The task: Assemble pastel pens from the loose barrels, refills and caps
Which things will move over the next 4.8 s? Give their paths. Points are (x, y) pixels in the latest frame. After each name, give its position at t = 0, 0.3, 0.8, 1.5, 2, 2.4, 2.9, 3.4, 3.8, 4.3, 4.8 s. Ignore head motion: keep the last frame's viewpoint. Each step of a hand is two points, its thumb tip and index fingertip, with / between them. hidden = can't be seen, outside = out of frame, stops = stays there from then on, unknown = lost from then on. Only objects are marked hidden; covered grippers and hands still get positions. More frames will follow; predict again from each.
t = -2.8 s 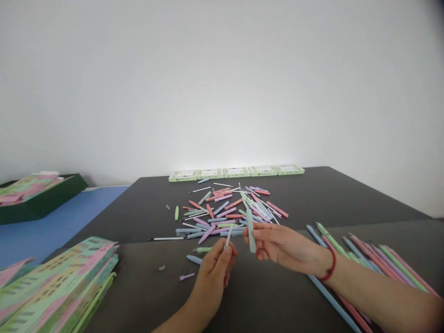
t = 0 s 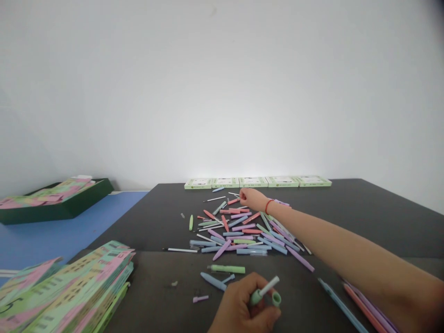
mint green long pen barrel: (275, 299) (263, 288) (263, 294) (267, 288) (241, 268) (236, 259) (267, 294) (283, 312) (272, 295) stops
mint green pen grip section: (256, 297) (244, 280) (244, 281) (249, 286) (224, 260) (220, 254) (249, 290) (264, 313) (255, 297) stops
white ink refill: (268, 286) (252, 265) (261, 234) (261, 234) (261, 234) (261, 234) (261, 234) hidden hidden hidden hidden
small mint green pen plunger: hidden (255, 238) (258, 265) hidden hidden hidden hidden hidden hidden (277, 279) (270, 272)
left hand: (275, 316)/(274, 308) (265, 289)/(260, 287) (266, 292)/(258, 292) (267, 295)/(261, 294) (240, 254)/(235, 261) (235, 247)/(229, 255) (269, 295)/(261, 295) (282, 331)/(279, 320) (273, 308)/(268, 304) stops
right hand: (236, 203)/(236, 199) (252, 246)/(252, 246) (263, 277)/(260, 273) (268, 271)/(261, 270) (246, 304)/(241, 291) (264, 294)/(261, 296) (271, 258)/(260, 259) (255, 234)/(255, 233) (258, 234)/(258, 239) (292, 281)/(285, 283) (290, 287)/(278, 293)

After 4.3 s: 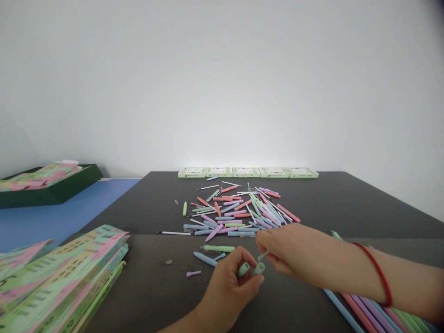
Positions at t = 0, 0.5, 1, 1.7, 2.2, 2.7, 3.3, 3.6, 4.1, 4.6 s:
mint green long pen barrel: (259, 269) (257, 271) (251, 268) (251, 268) (249, 266) (252, 260) (253, 268) (254, 261) (254, 266) (244, 256)
mint green pen grip section: (243, 270) (243, 269) (235, 259) (236, 259) (235, 259) (237, 261) (237, 260) (238, 264) (241, 266) (227, 249)
small mint green pen plunger: (263, 255) (257, 249) (250, 241) (253, 245) (261, 236) (261, 240) (262, 244) (262, 246) (248, 255) (253, 248)
left hand: (259, 280)/(254, 275) (259, 280)/(255, 274) (256, 262)/(246, 262) (254, 265)/(250, 258) (254, 263)/(245, 262) (255, 267)/(248, 266) (255, 267)/(248, 265) (256, 271)/(250, 268) (259, 273)/(253, 271) (246, 253)/(238, 255)
right hand: (276, 256)/(270, 258) (273, 261)/(263, 266) (251, 231)/(242, 226) (255, 238)/(240, 230) (260, 228)/(248, 218) (270, 250)/(273, 261) (263, 249)/(260, 261) (266, 248)/(261, 250) (265, 267)/(257, 259) (262, 249)/(260, 249)

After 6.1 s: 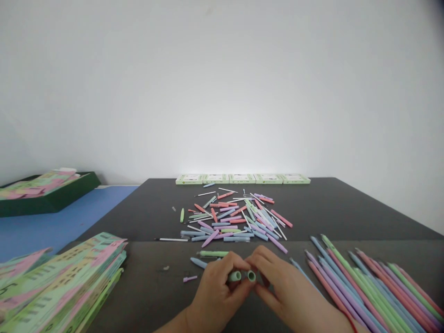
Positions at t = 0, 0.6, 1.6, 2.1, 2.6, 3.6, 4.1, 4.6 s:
mint green long pen barrel: (253, 277) (263, 287) (249, 292) (251, 290) (250, 260) (253, 286) (261, 293) (261, 298)
mint green pen grip section: (235, 277) (233, 294) (234, 294) (235, 262) (229, 253) (239, 277) (249, 290) (248, 293)
left hand: (248, 278)/(248, 282) (234, 304)/(244, 289) (246, 295)/(250, 287) (244, 264)/(243, 267) (217, 261)/(223, 266) (259, 286)/(257, 284) (266, 306)/(267, 298) (262, 304)/(266, 297)
right hand: (260, 284)/(246, 279) (269, 293)/(255, 283) (264, 306)/(252, 302) (248, 281)/(240, 281) (249, 267)/(247, 274) (265, 277)/(258, 279) (246, 225)/(247, 218) (242, 223)/(243, 216)

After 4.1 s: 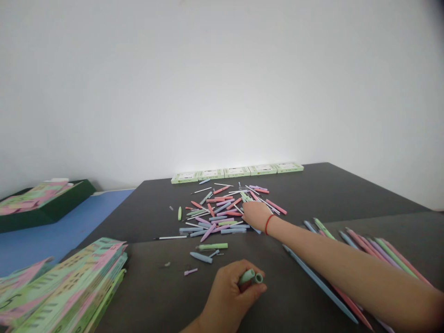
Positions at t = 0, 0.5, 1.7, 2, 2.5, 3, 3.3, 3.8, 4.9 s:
mint green long pen barrel: (258, 278) (258, 282) (261, 302) (237, 278) (235, 258) (224, 264) (225, 266) (225, 265) (223, 261)
mint green pen grip section: (247, 277) (246, 280) (252, 296) (229, 266) (227, 261) (212, 246) stops
white ink refill: hidden hidden (219, 248) (249, 233) (264, 263) (268, 238) (266, 237) (266, 241) (252, 244)
left hand: (262, 289)/(263, 282) (259, 288)/(263, 281) (265, 302)/(270, 304) (240, 260)/(245, 276) (240, 259)/(242, 262) (229, 244)/(230, 250) (229, 244)/(230, 250) (227, 243)/(228, 247) (228, 242)/(230, 252)
right hand: (243, 217)/(243, 210) (239, 215)/(239, 208) (222, 254)/(221, 251) (233, 239)/(236, 246) (239, 255)/(246, 262) (264, 224)/(254, 242) (264, 231)/(255, 242) (262, 236)/(252, 243) (263, 230)/(248, 240)

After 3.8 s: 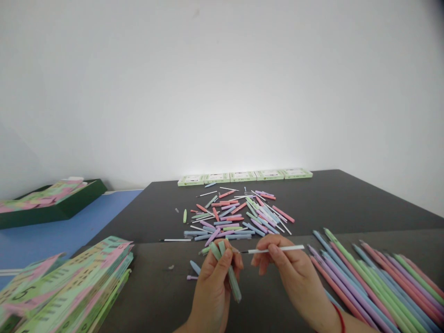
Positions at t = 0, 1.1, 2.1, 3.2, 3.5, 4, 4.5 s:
mint green long pen barrel: (230, 272) (228, 268) (230, 269) (242, 260) (242, 255) hidden hidden
mint green pen grip section: (216, 252) (216, 251) (221, 254) (237, 262) (237, 259) (244, 263) (236, 257)
white ink refill: (273, 250) (258, 252) (253, 261) (250, 255) (250, 254) (256, 261) (243, 247)
left hand: (233, 249)/(233, 254) (233, 248)/(235, 259) (239, 253)/(237, 262) (246, 261)/(249, 267) (242, 262)/(246, 265) (242, 267)/(247, 269) (243, 258)/(245, 267)
right hand: (269, 244)/(259, 251) (270, 238)/(254, 247) (254, 266)/(251, 272) (265, 258)/(253, 254) (266, 259)/(256, 256) (266, 262)/(239, 231) (248, 254)/(237, 228)

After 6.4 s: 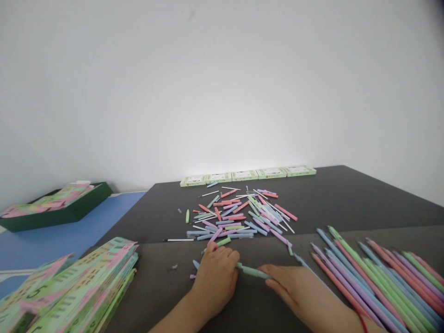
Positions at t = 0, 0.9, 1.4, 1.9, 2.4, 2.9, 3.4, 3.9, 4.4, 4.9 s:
mint green long pen barrel: (256, 273) (255, 275) (262, 271) (264, 273) (262, 275) (261, 273) (264, 278) (259, 275) (265, 272) (265, 268)
mint green pen grip section: (239, 265) (239, 270) (242, 269) (243, 273) (248, 272) (245, 268) stops
left hand: (233, 265)/(238, 273) (235, 271)/(237, 279) (240, 274)/(241, 280) (244, 277)/(245, 281) (245, 275)/(245, 279) (243, 271)/(245, 273) (243, 272)/(251, 265) (245, 272)/(247, 277) (244, 271)/(254, 266) (243, 270)/(253, 257)
right hand: (267, 280)/(262, 284) (264, 281)/(261, 289) (270, 276)/(268, 276) (267, 275)/(271, 282) (266, 276)/(269, 280) (267, 272)/(271, 290) (266, 269)/(271, 295) (265, 275)/(268, 289) (266, 272)/(270, 282) (269, 275)/(269, 277)

